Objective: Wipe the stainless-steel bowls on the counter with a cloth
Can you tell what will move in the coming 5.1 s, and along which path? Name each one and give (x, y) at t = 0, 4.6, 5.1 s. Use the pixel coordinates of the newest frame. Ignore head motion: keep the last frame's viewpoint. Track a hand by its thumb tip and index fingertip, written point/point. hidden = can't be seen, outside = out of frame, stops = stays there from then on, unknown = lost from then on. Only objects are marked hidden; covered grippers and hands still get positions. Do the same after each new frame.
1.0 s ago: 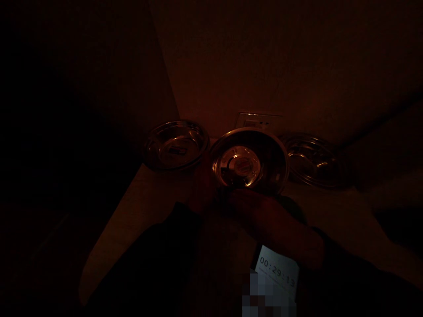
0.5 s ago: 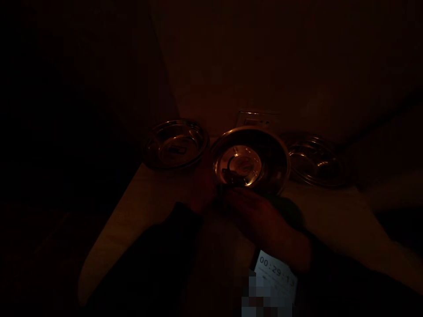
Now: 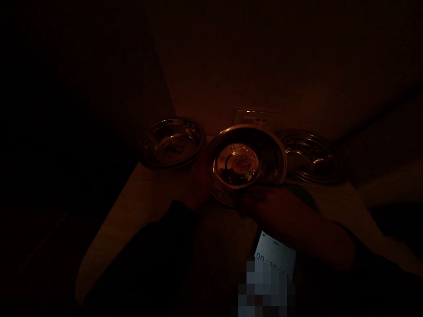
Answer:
right hand: (253, 208)/(245, 214) (234, 207)/(221, 202) (254, 207)/(248, 212)

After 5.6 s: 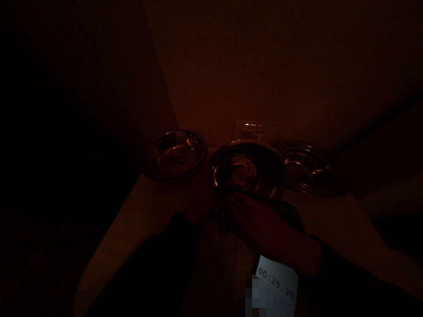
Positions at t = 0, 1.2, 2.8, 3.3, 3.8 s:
stainless-steel bowl: (246, 176) (246, 179) hidden (242, 198) hidden
dark green cloth: (272, 207) (268, 179) (263, 189) (243, 176) (244, 201)
left hand: (206, 166)/(214, 163) (206, 162)/(223, 166) unknown
right hand: (238, 220)/(221, 201) (275, 199)/(257, 196) (260, 171)/(249, 164) (259, 152)/(245, 146) (252, 208)/(245, 202)

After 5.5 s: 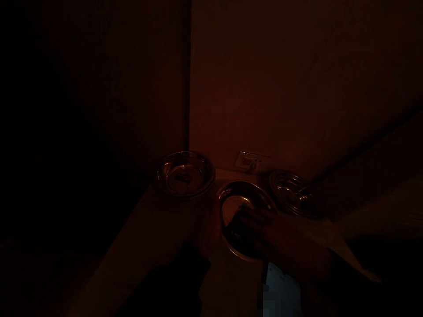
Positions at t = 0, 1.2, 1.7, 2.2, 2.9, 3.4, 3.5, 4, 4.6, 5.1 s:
dark green cloth: (239, 228) (235, 220) (234, 220) (240, 233) (236, 225) (234, 226) (236, 217) (235, 221) (232, 226) (231, 213)
right hand: (250, 235)/(238, 219) (237, 223)/(226, 212) (238, 223)/(225, 212) (246, 243)/(229, 242) (237, 230)/(224, 228) (237, 228)/(224, 220) (236, 218)/(230, 215) (236, 222)/(226, 218) (233, 230)/(222, 227) (230, 212)/(226, 213)

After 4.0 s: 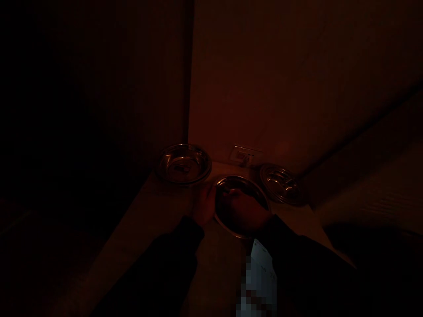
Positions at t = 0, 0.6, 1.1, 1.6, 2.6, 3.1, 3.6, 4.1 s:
stainless-steel bowl: (241, 207) (239, 210) (238, 200) (238, 204) (238, 204) (238, 201) (237, 204) (239, 197)
dark green cloth: (227, 206) (225, 210) (224, 199) (225, 208) (228, 203) (230, 202) (228, 211) (232, 194)
right hand: (228, 206)/(220, 204) (225, 213)/(216, 211) (224, 198)/(220, 199) (227, 212)/(218, 210) unknown

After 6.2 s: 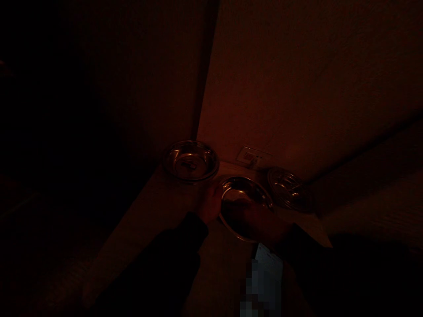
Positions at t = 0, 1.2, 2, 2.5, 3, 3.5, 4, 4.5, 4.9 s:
stainless-steel bowl: (246, 209) (246, 199) (247, 201) (245, 205) (245, 204) (246, 205) (246, 204) (246, 202) (244, 208)
dark green cloth: (233, 213) (234, 198) (233, 198) (232, 207) (232, 206) (232, 205) (235, 211) (234, 200) (235, 213)
right hand: (235, 220)/(222, 215) (236, 195)/(234, 194) (234, 198)/(226, 194) (233, 210)/(223, 208) unknown

